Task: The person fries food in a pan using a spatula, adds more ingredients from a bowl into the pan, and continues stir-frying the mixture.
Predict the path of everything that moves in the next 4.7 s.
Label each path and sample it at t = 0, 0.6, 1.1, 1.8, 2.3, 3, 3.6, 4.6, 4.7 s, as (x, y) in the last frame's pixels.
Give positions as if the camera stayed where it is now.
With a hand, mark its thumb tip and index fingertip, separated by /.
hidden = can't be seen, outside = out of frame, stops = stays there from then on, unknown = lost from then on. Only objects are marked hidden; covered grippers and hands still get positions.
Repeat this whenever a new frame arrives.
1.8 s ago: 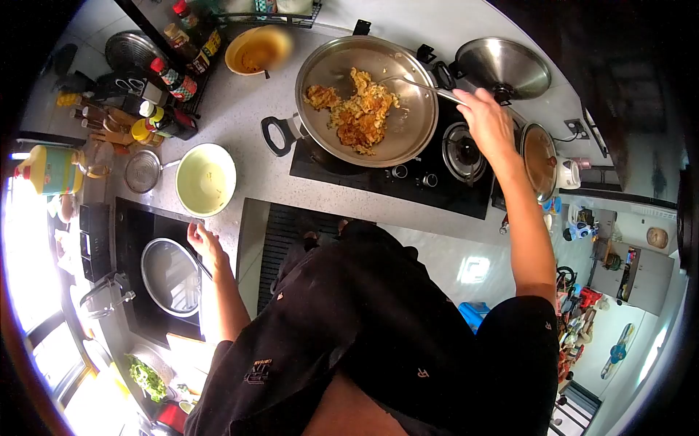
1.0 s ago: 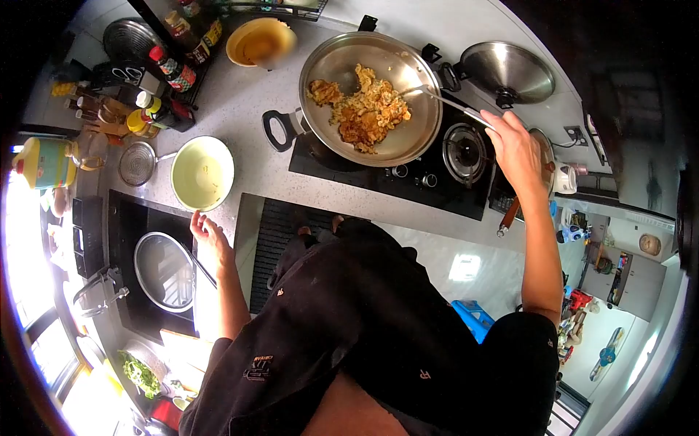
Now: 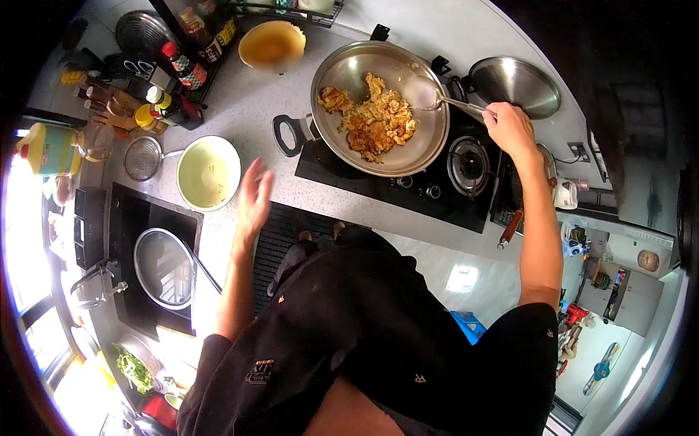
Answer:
metal spatula: (453, 102) (413, 101) (429, 72) (455, 130) (429, 134) (458, 110) (452, 109) (418, 130) (424, 132)
left hand: (267, 175)/(257, 160) (286, 131)/(282, 126) stops
right hand: (486, 113)/(490, 115) (448, 110)/(448, 114) (467, 100)/(470, 95) (489, 133)/(493, 134) (456, 143)/(458, 145) (481, 116)/(490, 116) (485, 120)/(491, 119) (446, 139)/(446, 140) (453, 143)/(451, 142)

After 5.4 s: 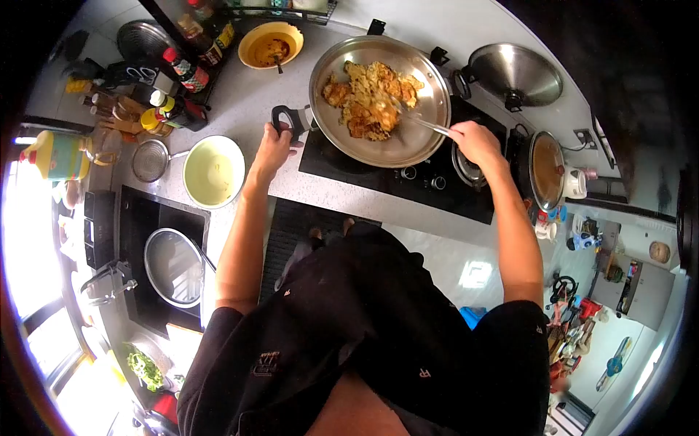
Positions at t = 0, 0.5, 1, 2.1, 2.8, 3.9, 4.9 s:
metal spatula: (428, 124) (427, 118) (389, 109) (439, 118) (447, 129) (397, 105) (405, 108)
right hand: (452, 132)/(455, 134) (451, 126)/(458, 129) (416, 126)/(415, 134) (474, 142)/(475, 138) (479, 136)/(481, 139) (429, 118)/(431, 119) (440, 131)/(445, 121)

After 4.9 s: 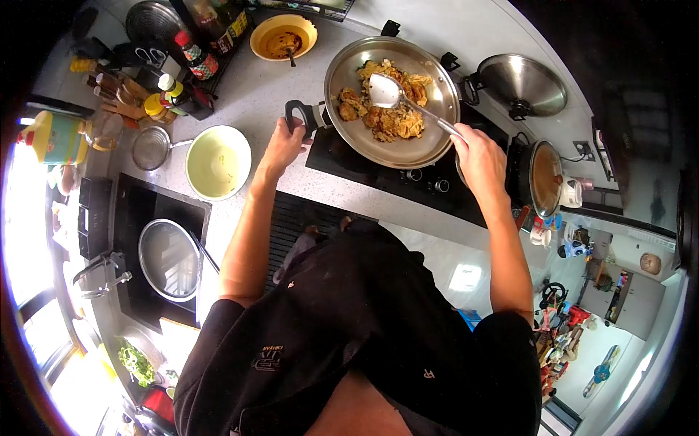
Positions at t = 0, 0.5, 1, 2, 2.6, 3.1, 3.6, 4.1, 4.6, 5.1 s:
metal spatula: (423, 111) (445, 130) (441, 157) (380, 155) (397, 178) (414, 180) (421, 177) (427, 147) (414, 125) (415, 126)
left hand: (301, 125)/(299, 124) (301, 124)/(299, 125) (301, 125)/(298, 124) (384, 168)/(399, 184) (404, 203)/(396, 217) (421, 213)/(422, 220) (435, 204)/(433, 213) (317, 178)/(323, 179) (313, 137)/(296, 131) (307, 124)/(300, 126)
right hand: (456, 137)/(460, 127) (479, 149)/(480, 149) (478, 154)/(488, 167) (381, 178)/(390, 173) (412, 180)/(419, 169) (410, 181)/(420, 171) (426, 187)/(405, 199) (440, 172)/(446, 164) (428, 157)/(431, 138) (434, 156)/(437, 139)

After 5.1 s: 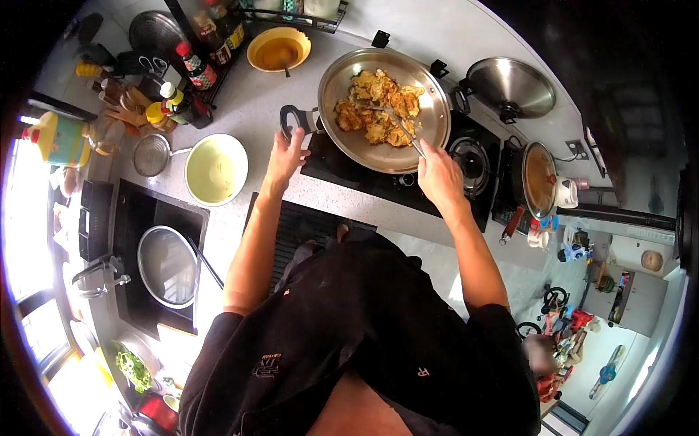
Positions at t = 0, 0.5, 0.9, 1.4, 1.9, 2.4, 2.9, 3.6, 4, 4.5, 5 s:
metal spatula: (404, 130) (414, 128) (436, 117) (430, 107) (442, 96) (416, 112) (432, 107) (410, 97) (413, 112) (415, 117) (407, 98)
fried egg mixture: (378, 108) (378, 111) (377, 111) (377, 112) (373, 110) (368, 111) (369, 111) (374, 119) stops
left hand: (301, 131)/(294, 133) (296, 130)/(296, 131) (296, 130)/(296, 131) (293, 126)/(295, 127) (293, 125)/(295, 125) (292, 125)/(295, 128) (293, 124)/(295, 128) (293, 123)/(295, 125) (294, 123)/(295, 125) (296, 123)/(295, 127) (283, 155)/(286, 154)
right hand: (423, 157)/(425, 141) (431, 156)/(434, 142) (454, 137)/(455, 134) (455, 116)/(463, 126) (462, 106)/(468, 109) (442, 119)/(446, 123) (456, 115)/(462, 118) (438, 119)/(427, 102) (441, 134)/(434, 117) (441, 137)/(435, 121) (434, 122)/(428, 105)

